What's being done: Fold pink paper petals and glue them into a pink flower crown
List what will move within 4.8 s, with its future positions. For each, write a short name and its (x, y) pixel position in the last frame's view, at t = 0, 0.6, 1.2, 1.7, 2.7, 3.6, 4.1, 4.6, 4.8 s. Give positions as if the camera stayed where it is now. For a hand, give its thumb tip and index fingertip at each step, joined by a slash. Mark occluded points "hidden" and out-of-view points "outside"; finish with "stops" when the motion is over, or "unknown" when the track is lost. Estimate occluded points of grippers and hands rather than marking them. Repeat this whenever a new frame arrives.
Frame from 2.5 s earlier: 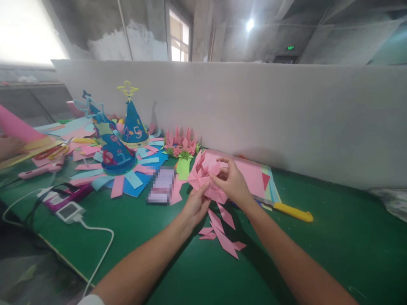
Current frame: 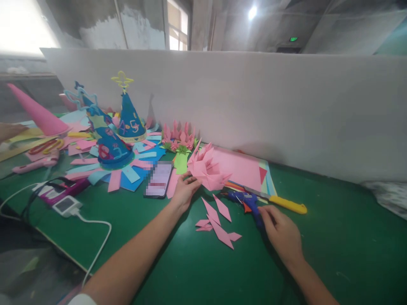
small folded pink paper petal: (202, 223) (202, 223) (205, 221) (207, 220) (212, 194) stops
left hand: (202, 180)/(191, 173) (205, 187)/(203, 186) (222, 235)/(219, 228) (208, 227)/(202, 222) (217, 192)/(212, 195) (215, 188)/(208, 192) (214, 186)/(207, 191) stops
right hand: (260, 208)/(258, 214) (256, 213)/(250, 214) (254, 209)/(261, 217) (258, 210)/(257, 206) (252, 209)/(254, 228) (245, 210)/(240, 218) (243, 211)/(242, 221) (243, 211)/(247, 226) (244, 211)/(248, 227)

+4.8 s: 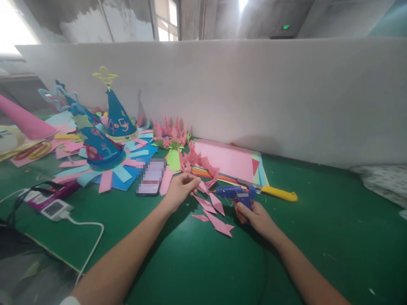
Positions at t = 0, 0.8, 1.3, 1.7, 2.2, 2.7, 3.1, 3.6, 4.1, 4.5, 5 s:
small folded pink paper petal: (202, 186) (200, 184) (200, 183) (200, 183) (204, 187) (205, 186) (207, 177) (211, 164) (201, 168) (199, 170) (199, 172)
left hand: (203, 179)/(198, 183) (198, 173)/(195, 178) (197, 173)/(194, 178) (199, 173)/(195, 179) (206, 182)/(201, 184) (197, 172)/(195, 184) (200, 182)/(198, 192) (197, 177)/(195, 178) stops
right hand: (236, 202)/(241, 217) (238, 196)/(239, 198) (243, 195)/(249, 198) (246, 194)/(259, 201) (206, 182)/(204, 185) (205, 180)/(205, 185) (206, 172)/(207, 175) (210, 157)/(211, 161) (203, 167)/(203, 171) (202, 168)/(203, 174) (202, 169)/(203, 175)

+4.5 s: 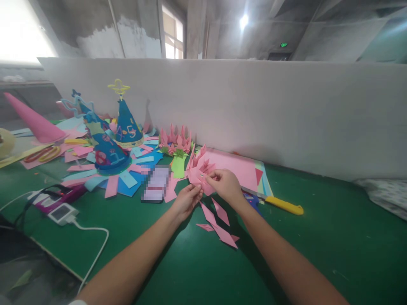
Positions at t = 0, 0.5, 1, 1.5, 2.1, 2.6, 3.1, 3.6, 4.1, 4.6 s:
pink paper flower crown: (202, 173) (201, 172) (200, 170) (202, 170) (202, 172) (202, 173) (204, 173) (206, 171) (212, 168) (211, 172)
left hand: (203, 186)/(200, 187) (202, 186)/(200, 186) (203, 186)/(203, 188) (203, 183)/(201, 187) (204, 183)/(198, 187) (202, 183)/(194, 188) (202, 182)/(194, 186) (200, 180)/(195, 181) (189, 179)/(187, 179) (217, 209)/(224, 209)
right hand: (207, 176)/(208, 182) (207, 177)/(208, 183) (204, 182)/(204, 182) (203, 175)/(202, 181) (206, 174)/(205, 176) (206, 178)/(205, 178) (206, 175)/(204, 174) (211, 187)/(204, 177) (206, 179)/(202, 166) (251, 210)/(260, 210)

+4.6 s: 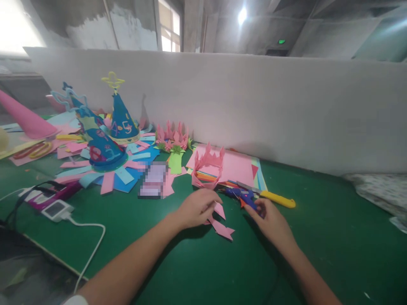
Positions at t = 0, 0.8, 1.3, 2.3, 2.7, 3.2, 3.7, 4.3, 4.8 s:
blue hot glue gun: (245, 197) (255, 190) (248, 198) (245, 199) stops
folded pink paper petal: (219, 209) (213, 198) (210, 191) (211, 196) (210, 198) (209, 195) (207, 192) (205, 190) (201, 184)
folded pink paper petal: (203, 211) (201, 216) (194, 217) stops
left hand: (213, 203)/(220, 204) (214, 196)/(213, 199) (209, 186)/(204, 189) (209, 187)/(205, 194) (208, 187)/(204, 193) (207, 186)/(202, 192) (205, 183)/(200, 189) (203, 182)/(198, 188) (198, 176)/(194, 183)
right hand: (247, 204)/(254, 204) (253, 204)/(256, 198) (246, 209)/(252, 222) (245, 209)/(244, 219) (243, 211)/(244, 220) (243, 210)/(245, 221) (243, 210)/(245, 221) (243, 210)/(246, 223) (241, 209)/(242, 216)

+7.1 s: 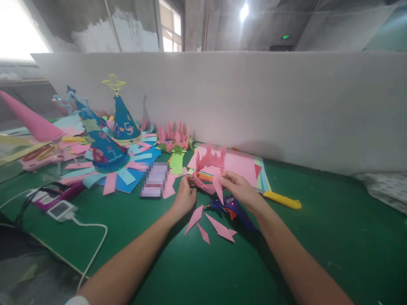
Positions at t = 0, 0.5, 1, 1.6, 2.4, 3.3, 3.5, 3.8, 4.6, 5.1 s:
folded pink paper petal: (218, 188) (224, 183) (217, 164) (208, 171) (206, 171) hidden hidden hidden hidden hidden
left hand: (195, 191)/(195, 179) (198, 178)/(201, 178) (201, 180)/(202, 178) (204, 181)/(203, 180) (203, 181)/(202, 180) (203, 182)/(202, 179) stops
right hand: (218, 176)/(221, 183) (224, 171)/(225, 178) (222, 160)/(223, 162) (213, 170)/(215, 173) (206, 173)/(210, 170) (206, 175)/(207, 179) (207, 175)/(205, 177) (205, 175)/(203, 178) (203, 172)/(202, 175) (205, 177)/(202, 167)

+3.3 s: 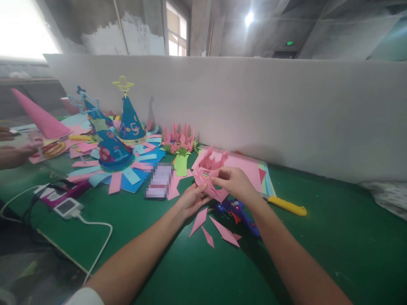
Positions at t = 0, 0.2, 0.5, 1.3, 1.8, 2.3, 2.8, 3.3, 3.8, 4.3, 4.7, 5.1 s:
pink paper flower crown: (211, 174) (211, 174) (211, 174) (210, 174) (209, 174) (209, 174) (208, 173) (207, 172) (210, 165) (207, 167) stops
blue hot glue gun: (234, 211) (234, 211) (234, 211) (234, 211) (234, 211) (234, 211) (234, 211) (234, 211) (238, 207) (247, 199) (256, 193) (256, 193)
left hand: (208, 184)/(207, 181) (208, 184)/(206, 181) (207, 182)/(207, 181) (207, 181)/(206, 179) (208, 183)/(207, 179) (207, 183)/(207, 180) (206, 182)/(206, 180) (200, 178)/(197, 178) (195, 180)/(193, 173) (194, 189)/(196, 184) (212, 232)/(210, 210) (216, 244)/(211, 239)
right hand: (211, 178)/(212, 182) (212, 178)/(210, 180) (210, 178)/(208, 180) (208, 175)/(207, 177) (210, 180)/(207, 169) (211, 179)/(209, 165) (208, 180)/(208, 161) (246, 211)/(250, 208) (244, 217)/(244, 214) (248, 212)/(248, 208) (255, 206)/(259, 202) (254, 204)/(256, 201)

